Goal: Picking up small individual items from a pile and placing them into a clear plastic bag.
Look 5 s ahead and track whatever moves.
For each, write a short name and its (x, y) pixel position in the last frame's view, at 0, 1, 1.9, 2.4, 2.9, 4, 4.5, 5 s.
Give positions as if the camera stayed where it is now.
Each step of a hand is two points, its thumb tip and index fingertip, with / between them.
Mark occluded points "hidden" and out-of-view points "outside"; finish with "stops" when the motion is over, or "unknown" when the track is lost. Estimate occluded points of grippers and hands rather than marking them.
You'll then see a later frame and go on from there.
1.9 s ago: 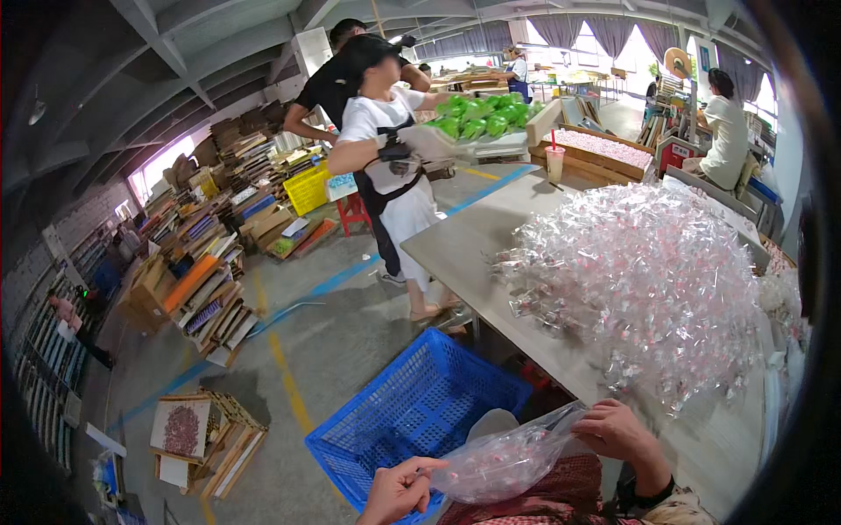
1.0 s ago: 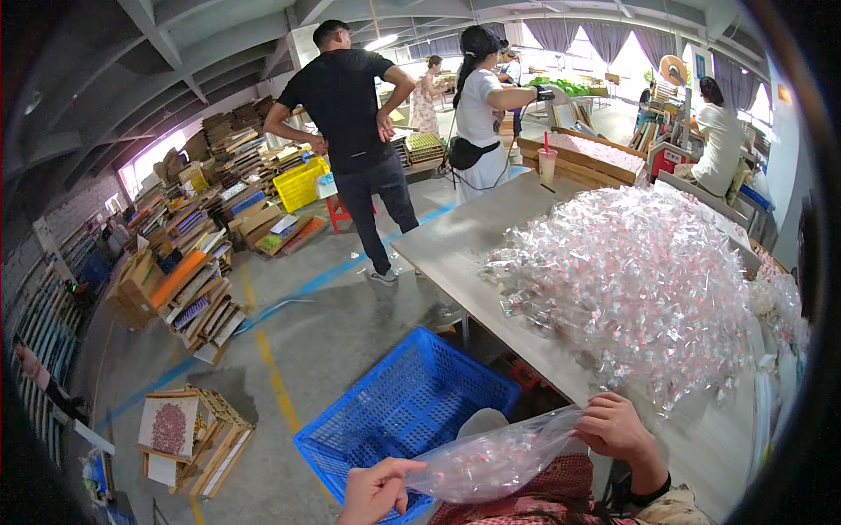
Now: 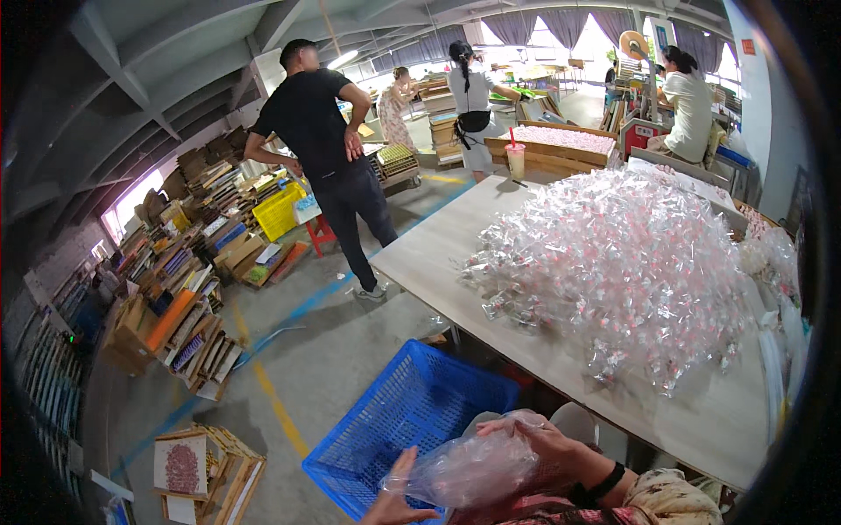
clear plastic bag filled with pink wrapped items: (473, 470) (489, 475) (469, 471) (477, 473) (471, 479) (489, 472) (484, 474) (487, 483)
left hand: (422, 484)/(423, 466) (480, 475)/(470, 467) (478, 468)/(471, 458) (437, 452)/(456, 446) (441, 468)/(452, 478) (460, 464)/(470, 465) (482, 471)/(490, 469) (469, 497)/(476, 494)
right hand: (515, 418)/(490, 435) (481, 454)/(478, 446) (471, 474)/(468, 454) (486, 432)/(477, 443) (476, 473)/(457, 470) (466, 503)/(439, 479) (491, 493)/(484, 491) (476, 474)/(458, 462)

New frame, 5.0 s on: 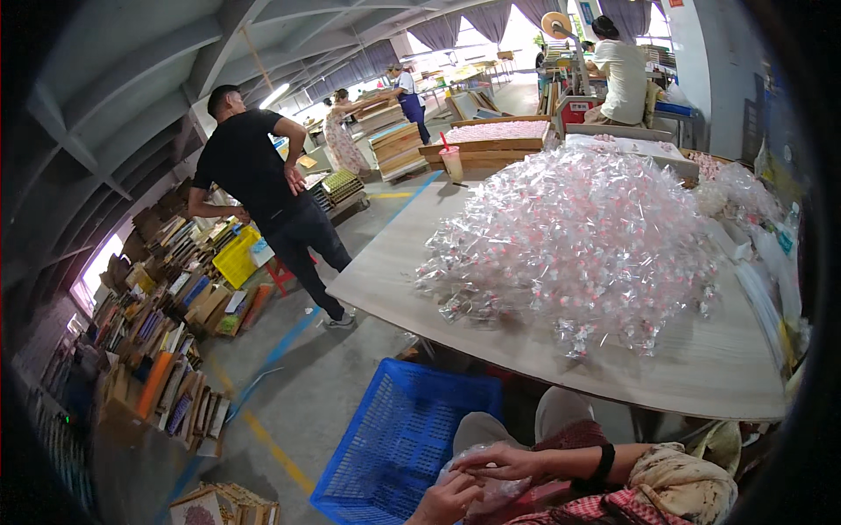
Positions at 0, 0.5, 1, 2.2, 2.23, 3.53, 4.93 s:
clear plastic bag filled with pink wrapped items: (486, 480) (481, 481) (474, 481) (470, 478) (470, 478) (484, 482) (408, 488)
left hand: (472, 497)/(478, 493) (460, 478)/(448, 481) (442, 514)/(445, 515) (463, 487)/(466, 480) (464, 486)/(467, 480) (458, 479)/(461, 477) (392, 485)/(390, 474)
right hand: (472, 474)/(452, 467) (472, 477)/(459, 471) (504, 461)/(491, 458) (481, 481)/(475, 481) (482, 482)/(476, 482) (459, 474)/(450, 470) (532, 444)/(529, 440)

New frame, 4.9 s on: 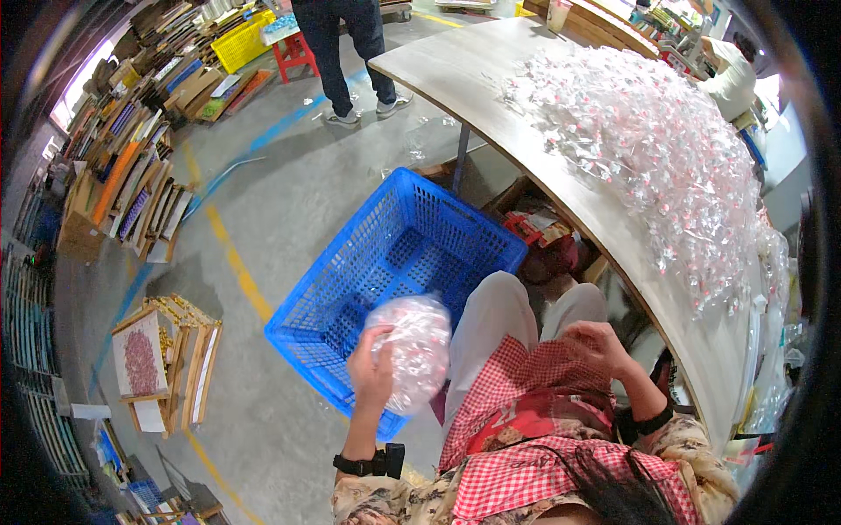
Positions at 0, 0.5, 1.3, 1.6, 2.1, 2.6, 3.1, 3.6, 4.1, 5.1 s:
clear plastic bag filled with pink wrapped items: (409, 352) (352, 330) hidden hidden hidden hidden hidden hidden hidden hidden
empty clear plastic bag: hidden hidden hidden hidden (733, 342) (739, 352) (750, 350) (779, 340) (705, 349) (610, 296)
left hand: (389, 343)/(390, 326) (350, 325)/(348, 316) (601, 267)/(611, 263) (628, 298)/(635, 295) (640, 275)/(640, 266) (640, 282)/(639, 275) (646, 287)/(642, 282) (646, 292)/(642, 287) (675, 346)/(689, 290) (636, 302)/(619, 308)
right hand: (568, 345)/(564, 338) (600, 361)/(597, 350) (736, 391)/(736, 387) (735, 389)/(739, 387) (731, 365)/(733, 368) (745, 364)/(746, 368) (762, 360)/(763, 363) unknown

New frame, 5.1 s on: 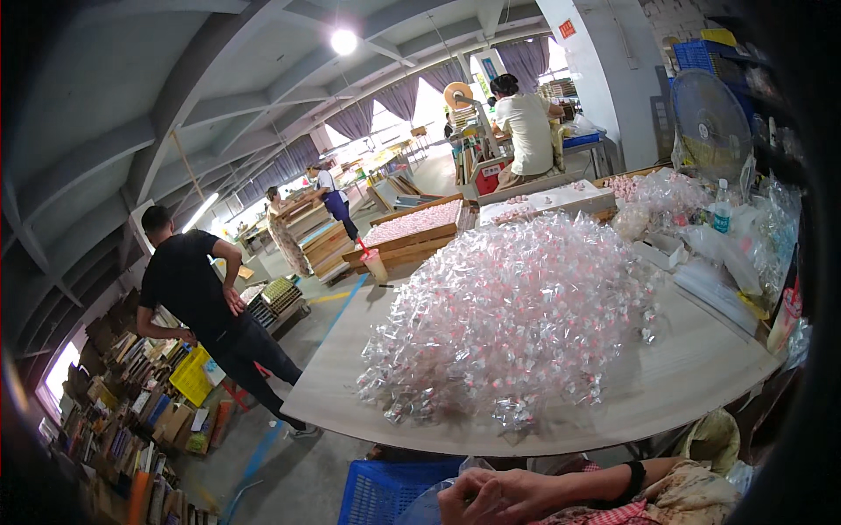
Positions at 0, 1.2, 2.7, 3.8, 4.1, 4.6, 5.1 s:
empty clear plastic bag: (449, 496) (494, 509) (504, 504) (474, 499) (464, 504) (462, 491) (464, 512)
left hand: (488, 477)/(483, 487) (453, 508)/(447, 504) (384, 470)/(359, 462) (455, 462)/(451, 460) (448, 469)/(439, 475) (426, 474)/(422, 474) (446, 489)/(442, 488)
right hand: (482, 502)/(457, 495) (514, 487)/(502, 476) (516, 438)/(520, 443) (468, 456)/(467, 449) (472, 488)/(461, 475) (480, 455)/(487, 458) (481, 482)/(472, 475)

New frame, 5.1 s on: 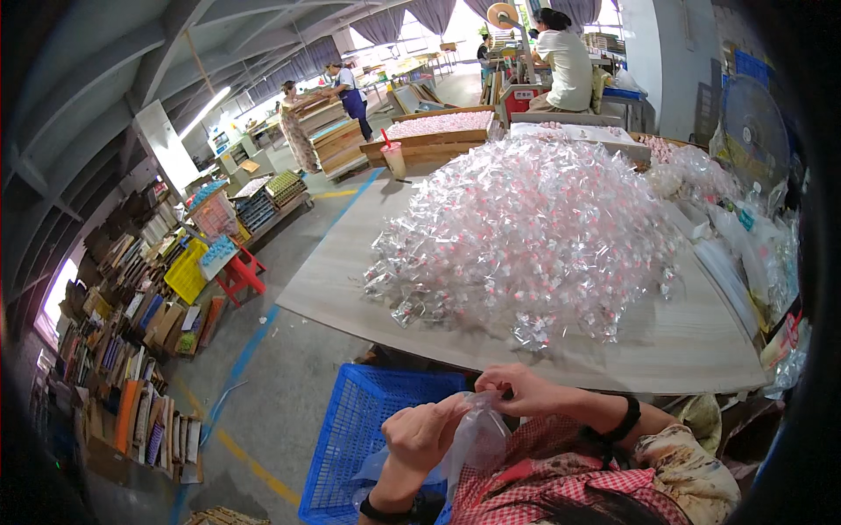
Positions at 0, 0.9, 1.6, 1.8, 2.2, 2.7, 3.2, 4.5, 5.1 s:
empty clear plastic bag: (470, 436) (501, 430) (506, 396) (562, 408) (582, 414) (613, 433) (626, 466) (646, 471) (640, 473)
left hand: (461, 405)/(456, 405) (473, 397)/(466, 378) (522, 432)/(529, 424) (577, 436)/(582, 432) (626, 437)/(623, 434) (604, 442)/(601, 436) (593, 490)/(606, 486) (613, 498)/(626, 492) (605, 443)/(606, 438)
right hand: (488, 403)/(480, 394) (487, 391)/(502, 400) (583, 380)/(578, 375) (591, 472)/(588, 447) outside (612, 501)/(619, 483) (617, 504)/(626, 491) (642, 509)/(646, 500) (670, 476)/(679, 462)

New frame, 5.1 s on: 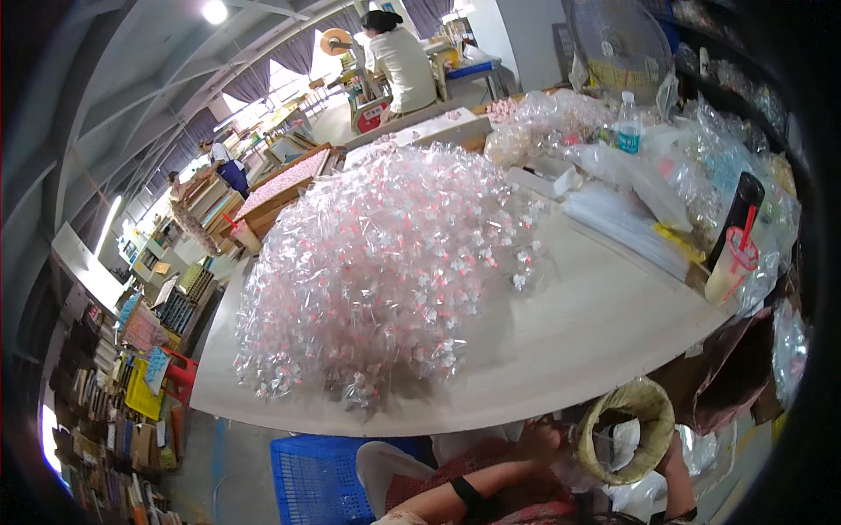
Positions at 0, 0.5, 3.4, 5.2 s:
empty clear plastic bag: (607, 453) (620, 440) (606, 461) (606, 461)
left hand: (561, 430)/(560, 424) (541, 435)/(540, 430) unknown
right hand: (639, 452)/(647, 433) (660, 412)/(660, 400) (584, 503)/(580, 502) outside

